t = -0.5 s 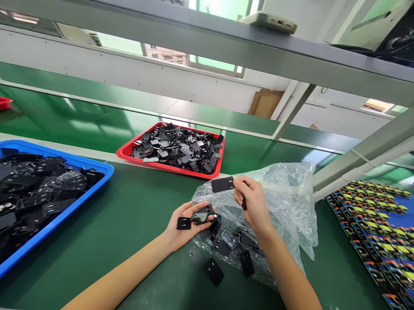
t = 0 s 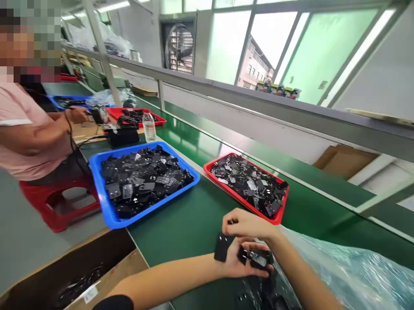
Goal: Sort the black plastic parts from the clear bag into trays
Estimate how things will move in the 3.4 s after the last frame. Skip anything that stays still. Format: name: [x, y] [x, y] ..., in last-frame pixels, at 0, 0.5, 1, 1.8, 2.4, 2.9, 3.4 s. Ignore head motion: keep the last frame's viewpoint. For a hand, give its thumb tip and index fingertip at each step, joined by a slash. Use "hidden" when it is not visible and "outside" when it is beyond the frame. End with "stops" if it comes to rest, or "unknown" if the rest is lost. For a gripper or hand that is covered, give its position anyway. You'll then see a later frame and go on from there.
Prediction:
handful of small black plastic parts: [254, 257] [254, 258] [256, 255] [255, 251] [256, 250] [255, 251] [249, 249]
stack of flat black plastic plates: [224, 246] [269, 244] [287, 255] [314, 249] [308, 253] [296, 252] [287, 254]
left hand: [253, 237]/[266, 250] [253, 239]/[267, 249] [261, 238]/[276, 248] [260, 235]/[272, 244] stops
right hand: [224, 228]/[224, 232] [252, 245]/[247, 236] [277, 252]/[272, 251] [322, 259]/[320, 252] [316, 262]/[314, 255] [304, 264]/[303, 256] [295, 265]/[295, 258]

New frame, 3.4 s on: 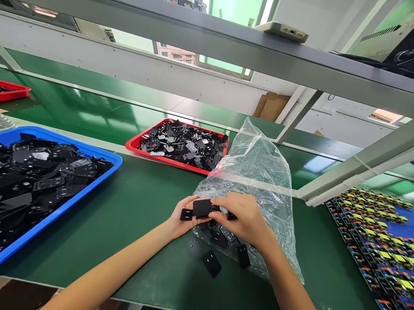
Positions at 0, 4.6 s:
left hand: [200, 197]/[209, 200] [98, 125]/[94, 123]

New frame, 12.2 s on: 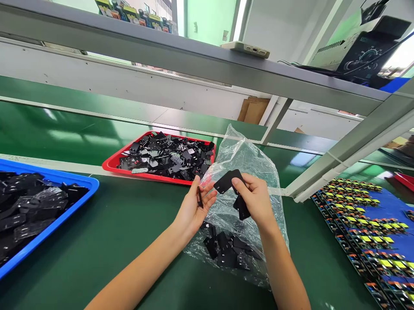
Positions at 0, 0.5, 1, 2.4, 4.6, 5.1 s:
stack of flat black plastic plates: [234, 187] [231, 189] [232, 189] [224, 192] hidden hidden
left hand: [199, 178]/[200, 188] [194, 178]/[198, 188] [209, 180]/[212, 189] [205, 180]/[219, 176] unknown
right hand: [232, 179]/[230, 189] [229, 180]/[225, 187] [231, 180]/[226, 189] [223, 187]/[220, 195] [184, 222]/[205, 220] [170, 250]/[196, 212]

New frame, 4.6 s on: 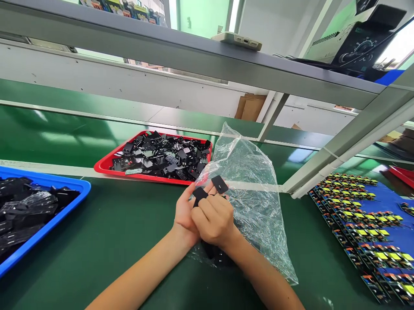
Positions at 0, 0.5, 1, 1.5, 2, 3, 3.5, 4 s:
handful of small black plastic parts: hidden hidden [198, 194] [200, 195] [202, 197] [204, 196] [209, 203] [199, 203]
rounded black plastic plate: hidden hidden hidden [198, 213] [199, 216] [200, 215] [206, 223] [200, 221]
right hand: [176, 224]/[199, 222] [161, 254]/[190, 214] [172, 260]/[179, 208] [213, 214]/[213, 194] [217, 198]/[212, 192] [301, 170]/[296, 190] [212, 208]/[214, 195] [188, 203]/[189, 205]

